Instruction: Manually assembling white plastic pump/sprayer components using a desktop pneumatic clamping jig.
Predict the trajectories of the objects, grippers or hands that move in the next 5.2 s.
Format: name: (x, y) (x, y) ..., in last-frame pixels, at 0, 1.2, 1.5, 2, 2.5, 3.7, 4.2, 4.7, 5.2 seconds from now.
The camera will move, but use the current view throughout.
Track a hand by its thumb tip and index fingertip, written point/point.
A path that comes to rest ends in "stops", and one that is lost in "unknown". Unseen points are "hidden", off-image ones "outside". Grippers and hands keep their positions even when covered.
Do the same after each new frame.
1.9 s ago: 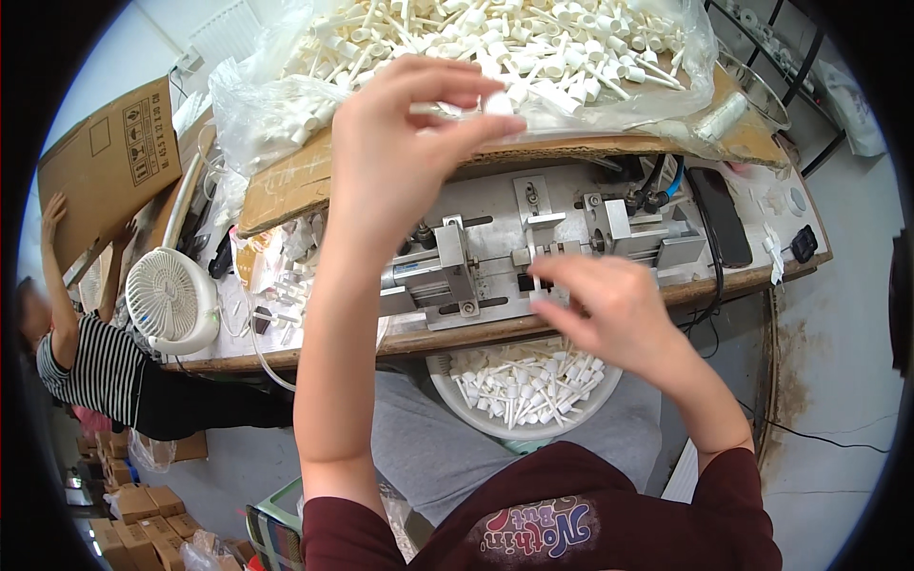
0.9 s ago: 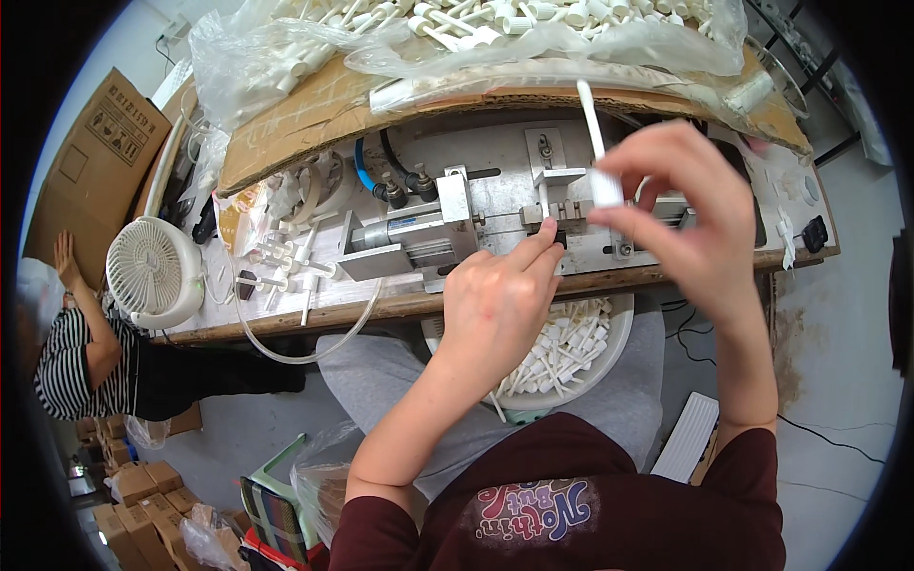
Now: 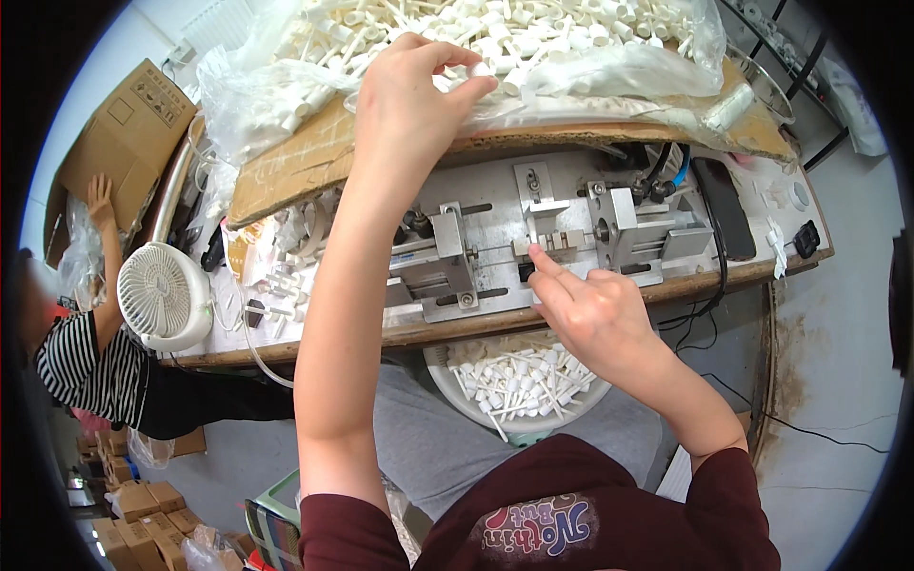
white plastic pump stem: (481, 71) (535, 237) (542, 273) hidden hidden hidden hidden hidden hidden
white plastic pump stem: hidden hidden (597, 104) (580, 185) (535, 236) hidden hidden hidden hidden
white plastic pump stem: hidden hidden hidden hidden (496, 107) (536, 238) (535, 231) hidden hidden
white plastic pump stem: hidden hidden hidden hidden hidden hidden (647, 199) (539, 264) (533, 234)
left hand: (487, 84)/(466, 61) (543, 307)/(546, 279) (550, 263)/(545, 225) (482, 91)/(457, 75) (497, 121)/(488, 90) (541, 303)/(547, 279) (551, 279)/(547, 250) (500, 69)/(517, 54) (451, 78)/(442, 62)
right hand: (551, 308)/(551, 289) (574, 88)/(575, 74) (596, 105)/(587, 83) (592, 240)/(587, 212) (559, 307)/(557, 292) (586, 179)/(589, 172) (625, 236)/(637, 204) (554, 323)/(547, 299) (554, 307)/(547, 283)

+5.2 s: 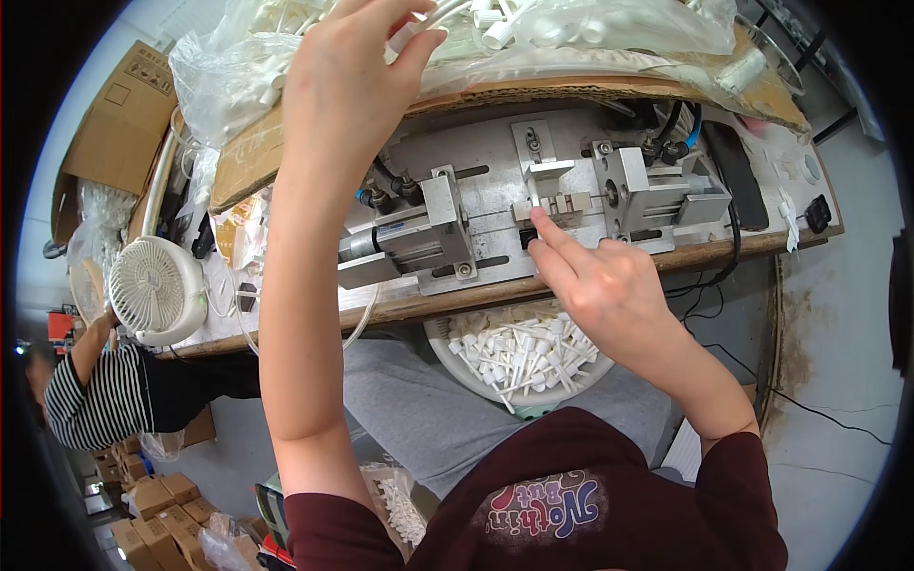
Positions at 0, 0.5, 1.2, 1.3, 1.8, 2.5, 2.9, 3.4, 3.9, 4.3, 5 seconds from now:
white plastic pump stem: (534, 197) (541, 230) hidden hidden hidden hidden hidden hidden hidden hidden hidden
white plastic pump stem: (426, 21) (460, 151) (539, 193) (537, 195) (537, 196) hidden hidden hidden hidden hidden hidden
bunch of white pump stems: hidden hidden (495, 28) (483, 26) outside (673, 179) (652, 257) (635, 265) (602, 237) (552, 228) (541, 230)
white plastic pump stem: hidden hidden hidden hidden hidden (538, 236) (538, 206) hidden hidden hidden hidden
white plastic pump stem: hidden hidden hidden hidden hidden hidden hidden (551, 234) (535, 208) (543, 279) hidden
left hand: (435, 30)/(425, 15) (481, 226)/(479, 159) (547, 274)/(551, 245) (546, 275)/(550, 247) (553, 282)/(553, 252) (547, 295)/(544, 259) (551, 277)/(551, 243) (557, 292)/(558, 254) (556, 277)/(554, 247) (440, 24)/outside (496, 92)/(477, 58)
right hand: (559, 276)/(551, 251) (553, 219)/(552, 181) (563, 26)/(517, 12) (547, 26)/(511, 15) outside (637, 183)/(627, 163) (642, 247)/(632, 213) (589, 282)/(611, 215) (602, 290)/(614, 249) (579, 282)/(573, 259) (586, 166)/(589, 144)

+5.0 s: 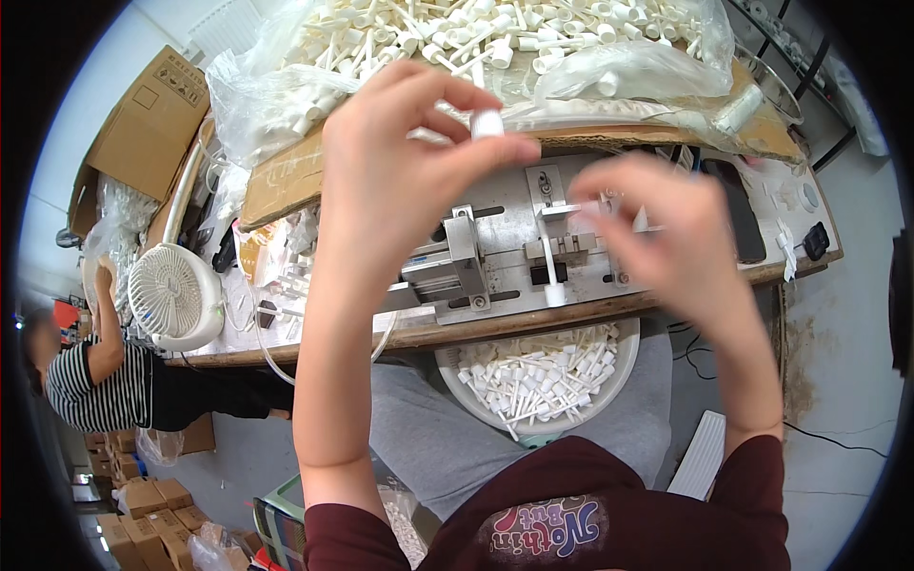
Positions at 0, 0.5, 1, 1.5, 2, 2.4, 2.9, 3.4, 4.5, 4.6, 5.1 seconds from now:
white plastic pump stem: (484, 111) (548, 249) (549, 238) hidden hidden hidden hidden hidden hidden hidden hidden
bunch of white pump stems: hidden hidden (583, 33) (671, 126) (627, 275) (658, 303) (662, 315) (661, 326) (679, 317) (678, 318) (705, 320)
white plastic pump stem: hidden hidden hidden hidden (547, 283) (565, 261) (548, 249) (550, 249) hidden hidden hidden
left hand: (517, 144)/(500, 110) (551, 317)/(555, 288) (556, 310)/(560, 281) (586, 307)/(579, 263) (570, 319)/(574, 275) (555, 317)/(569, 287) (543, 316)/(556, 282) (560, 323)/(565, 287) (551, 314)/(558, 284) (558, 321)/(565, 284) (562, 347)/(565, 315)
right hand: (592, 210)/(595, 191) (595, 81)/(560, 61) (559, 54)/(556, 34) (659, 111)/(644, 90) (602, 275)/(600, 238) (642, 313)/(653, 263) (637, 326)/(652, 292) (634, 332)/(640, 302) (721, 295)/(690, 305) (717, 292)/(688, 305) (677, 305)/(658, 283)

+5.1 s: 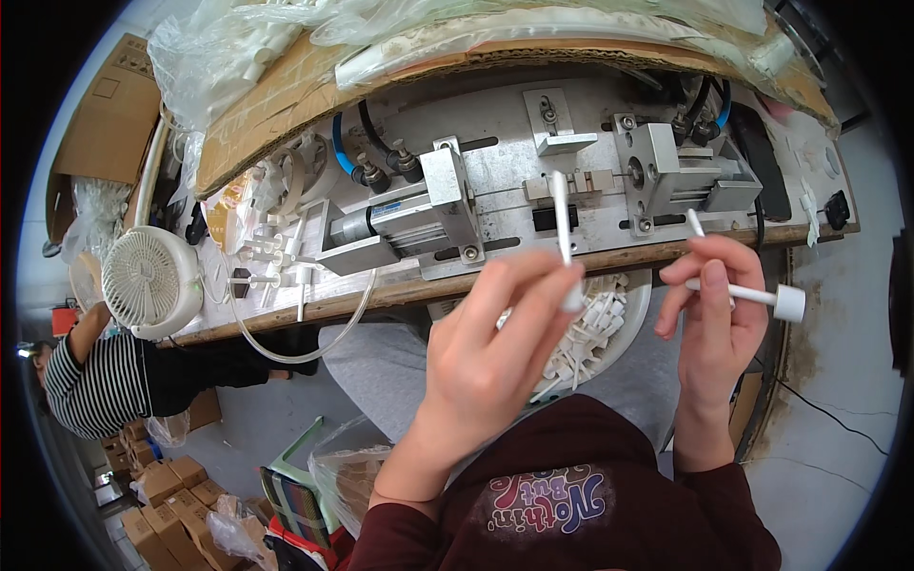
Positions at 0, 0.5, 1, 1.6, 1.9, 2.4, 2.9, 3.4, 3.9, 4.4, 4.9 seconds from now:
bunch of white pump stems: (743, 290) (716, 306) (723, 252) (707, 273) (655, 285) (543, 200) (552, 174) (553, 171) hidden hidden hidden
white plastic pump stem: (566, 240) (552, 183) (555, 268) hidden hidden hidden hidden hidden hidden hidden hidden
white plastic pump stem: hidden hidden (616, 277) (550, 181) (557, 211) hidden hidden hidden hidden hidden hidden
bunch of white pump stems: hidden hidden hidden hidden hidden hidden hidden outside outside (619, 235) (684, 252)
left hand: (570, 311)/(575, 274) (565, 265)/(569, 228) (604, 343)/(620, 305) (564, 266)/(567, 231) (618, 351)/(629, 304) (554, 272)/(558, 238) (562, 262)/(565, 233) (563, 260)/(565, 232) (594, 348)/(589, 302) (596, 304)/(572, 226) (561, 264)/(565, 233)
right hand: (711, 268)/(688, 237) (686, 270)/(682, 240) (660, 256)/(663, 216) (713, 465)/(745, 207) (652, 473)/(659, 223) unknown

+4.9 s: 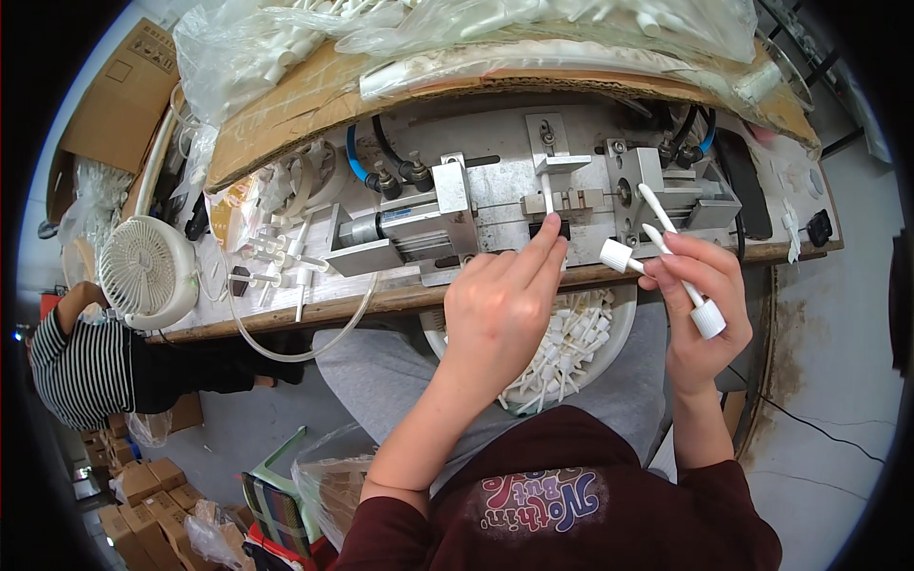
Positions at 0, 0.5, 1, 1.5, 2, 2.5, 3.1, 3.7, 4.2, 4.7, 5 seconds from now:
bunch of white pump stems: (668, 267) (669, 275) (694, 272) (665, 282) (679, 244) (629, 251) (549, 204) (552, 291) hidden hidden hidden
white plastic pump stem: (548, 201) (550, 222) hidden hidden hidden hidden hidden hidden hidden hidden hidden
white plastic pump stem: hidden (628, 295) (550, 212) (550, 210) hidden hidden hidden hidden hidden hidden hidden
round basin of white parts: (557, 351) (557, 351) (557, 351) (557, 351) (557, 351) (557, 351) (557, 351) (530, 346) (535, 345) (531, 354) (540, 358)
left hand: (553, 274)/(558, 245) (588, 319)/(597, 270) (560, 282)/(561, 253) (576, 300)/(577, 256) (553, 284)/(560, 255) (557, 270)/(559, 242) (551, 386)/(550, 366) (440, 316)/(429, 301) (438, 313)/(428, 288) (447, 335)/(438, 305) (499, 372)/(503, 337)
right hand: (657, 271)/(662, 254) (669, 284)/(665, 267) (669, 272)/(680, 253) (641, 323)/(644, 265) (630, 290)/(655, 248) (612, 299)/(628, 265) (570, 264)/(574, 257) (545, 402)/(516, 388) (514, 362)/(497, 335) (529, 367)/(504, 341) (614, 200)/(600, 157)

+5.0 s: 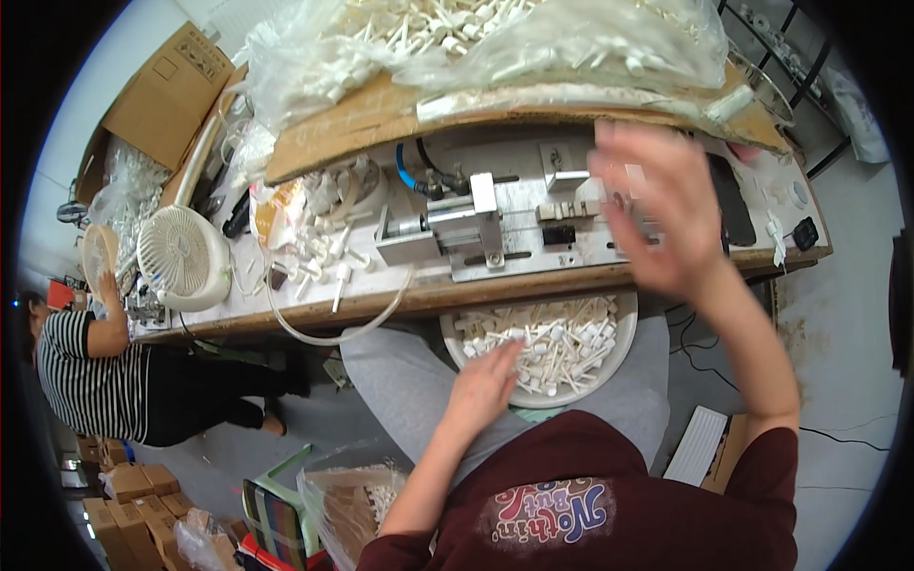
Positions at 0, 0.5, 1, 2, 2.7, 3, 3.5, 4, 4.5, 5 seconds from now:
clear plastic bag of white parts: (486, 46) (497, 20) (505, 13) (514, 50) stops
white plastic pump stem: hidden hidden hidden (518, 80) (561, 210) (560, 207) (560, 208) hidden hidden hidden
white plastic pump stem: hidden hidden hidden hidden hidden hidden hidden hidden (583, 238) (561, 209)
bunch of white pump stems: hidden hidden hidden hidden (603, 58) (602, 60) (638, 46) (644, 180) (638, 260) (674, 229)
left hand: (515, 374)/(520, 340) (550, 132)/(531, 74) (439, 70)/(423, 72) (532, 117)/(533, 86) (564, 271)/(570, 245) (567, 269)/(571, 243) (565, 267)/(569, 245) (609, 270)/(593, 202) (587, 289)/(593, 250) (568, 268)/(572, 242)
right hand: (611, 199)/(598, 162) (611, 107)/(596, 95) (619, 71)/(610, 64) (571, 81)/(575, 47) (598, 72)/(601, 46) (602, 74)/(603, 51) (634, 41)/(625, 38) (640, 196)/(624, 164) (615, 269)/(609, 253) (658, 271)/(670, 219)

